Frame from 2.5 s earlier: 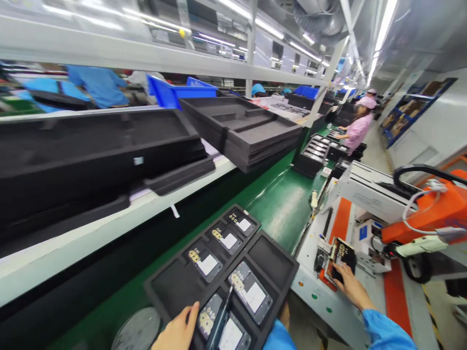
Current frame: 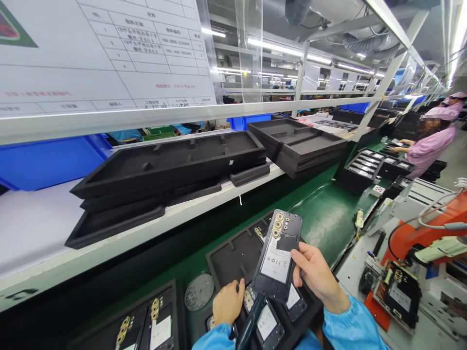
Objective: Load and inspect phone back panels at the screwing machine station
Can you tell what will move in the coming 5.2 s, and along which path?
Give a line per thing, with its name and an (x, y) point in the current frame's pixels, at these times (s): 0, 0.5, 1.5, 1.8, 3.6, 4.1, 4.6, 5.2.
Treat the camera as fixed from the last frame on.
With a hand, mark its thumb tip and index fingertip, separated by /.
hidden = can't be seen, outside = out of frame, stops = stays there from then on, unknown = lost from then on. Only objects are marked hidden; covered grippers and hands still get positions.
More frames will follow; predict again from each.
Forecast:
black phone with gold camera rings: (278, 255) (277, 257) (299, 249) (313, 264) (314, 263) (323, 266) (318, 265) (312, 262)
right hand: (289, 250)/(286, 257) (288, 251)/(292, 262) (303, 249)/(303, 254) (314, 252)/(316, 264) (316, 254)/(306, 260) (313, 268)/(309, 260) (313, 262)/(309, 260) (305, 267)/(310, 268)

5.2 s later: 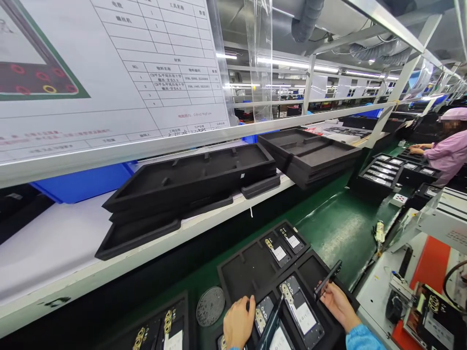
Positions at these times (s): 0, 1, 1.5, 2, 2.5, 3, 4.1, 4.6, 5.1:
right hand: (321, 286)/(326, 286) (318, 282)/(321, 280) (319, 282)/(321, 281) (321, 283)/(323, 280) (323, 281)/(324, 281) (321, 282)/(323, 280) (320, 282)/(322, 277) stops

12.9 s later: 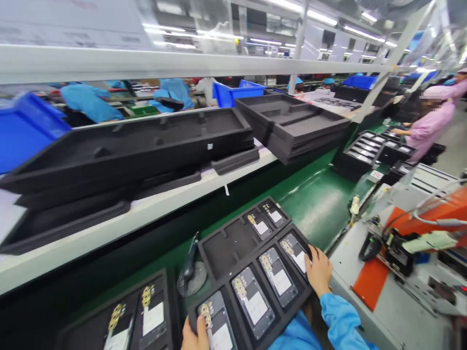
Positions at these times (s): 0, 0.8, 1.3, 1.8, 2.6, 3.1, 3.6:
left hand: (201, 313)/(193, 316) (186, 291)/(184, 291) (186, 307)/(189, 305) (182, 327)/(185, 317) (196, 303)/(197, 299) (193, 308)/(194, 302) (198, 349)/(206, 340)

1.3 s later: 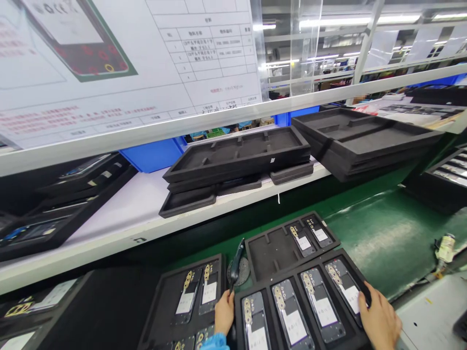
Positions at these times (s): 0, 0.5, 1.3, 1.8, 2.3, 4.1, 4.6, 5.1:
black four-slot foam tray: (305, 309) (305, 310) (305, 307) (305, 311) (306, 311) (292, 312) stops
black phone with gold camera rings: hidden hidden hidden hidden hidden (306, 344) (336, 349) (275, 332)
left hand: (231, 292)/(234, 291) (228, 308)/(230, 300) (240, 292)/(240, 288) (237, 295)/(238, 290) (238, 335)/(243, 331) outside/(293, 318) outside/(322, 323) outside/(264, 316)

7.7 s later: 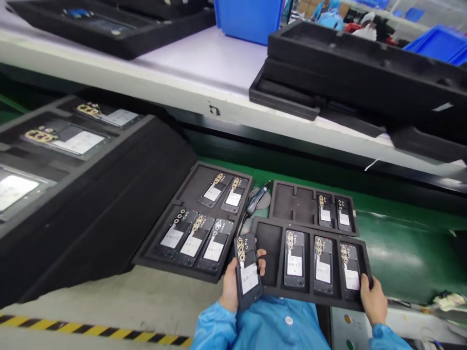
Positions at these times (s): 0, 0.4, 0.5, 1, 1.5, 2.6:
black phone with gold camera rings: (248, 269) (251, 268) (259, 266) (265, 264) (250, 271) (247, 269)
left hand: (238, 257)/(256, 242) (248, 258)/(265, 246) (257, 254)/(274, 254) (268, 247)/(277, 252) (246, 253)/(260, 247) (241, 253)/(253, 243)
right hand: (363, 274)/(368, 277) (364, 271)/(369, 280) (363, 270)/(369, 281) (363, 270)/(366, 278) (327, 254)/(327, 250) (277, 247)/(275, 249)

